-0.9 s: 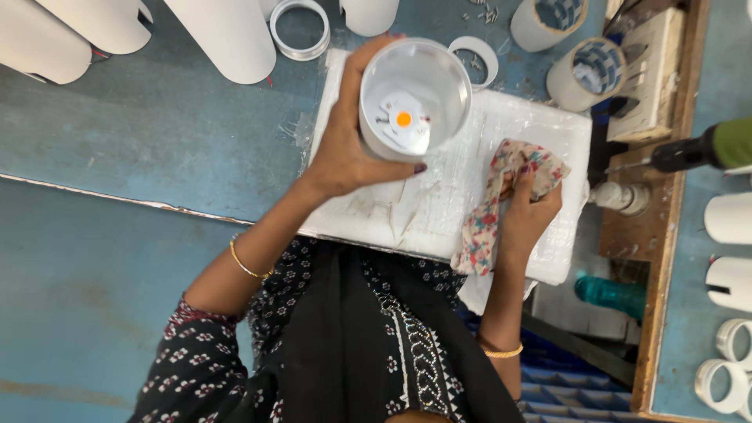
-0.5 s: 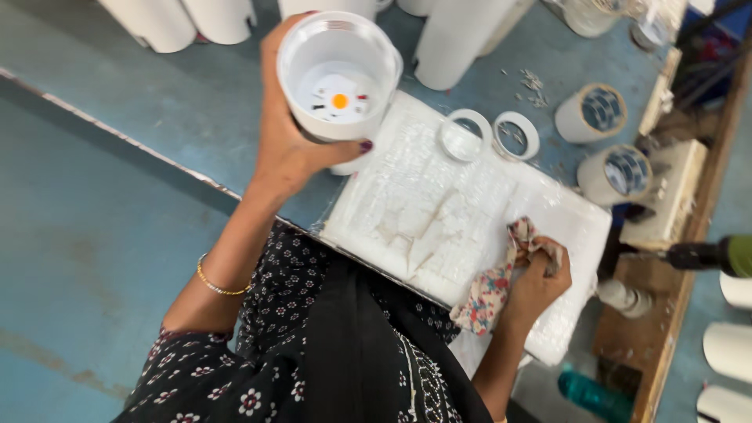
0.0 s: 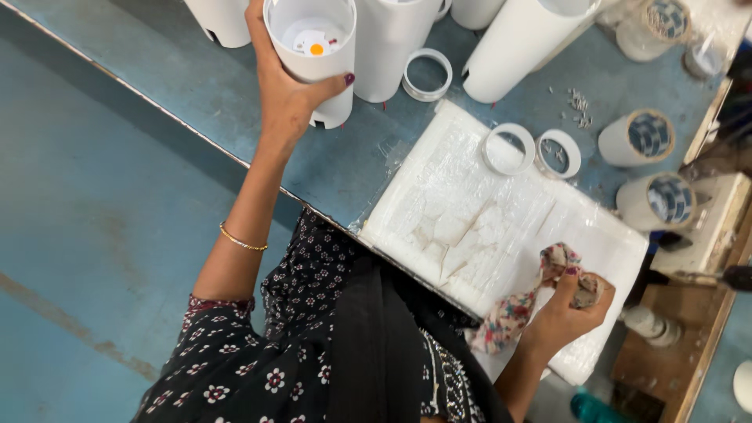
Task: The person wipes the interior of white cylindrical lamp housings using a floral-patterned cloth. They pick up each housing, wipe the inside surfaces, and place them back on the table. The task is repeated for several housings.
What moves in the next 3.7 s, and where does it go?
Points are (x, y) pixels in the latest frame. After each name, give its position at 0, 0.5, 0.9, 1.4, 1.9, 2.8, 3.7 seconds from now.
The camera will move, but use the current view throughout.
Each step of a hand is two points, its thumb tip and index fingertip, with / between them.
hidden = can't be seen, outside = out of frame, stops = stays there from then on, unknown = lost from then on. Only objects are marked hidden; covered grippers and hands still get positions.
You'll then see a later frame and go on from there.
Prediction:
white cylindrical lamp housing: (315, 53) (283, 58) stops
floral-patterned cloth: (531, 296) (489, 297) (502, 321) (483, 316) (481, 313) (478, 152) (523, 110)
left hand: (345, 81)/outside (325, 158)/(314, 100) (487, 284)/(487, 313) (482, 285)/(480, 298) (488, 275)/(491, 274) (527, 88)/(549, 114) (518, 63)/(531, 70)
right hand: (572, 267)/(577, 268) (530, 289)/(521, 277) (558, 307)/(549, 294) (549, 350)/(555, 315) (513, 330)/(496, 323) (522, 120)/(501, 117) (559, 91)/(539, 81)

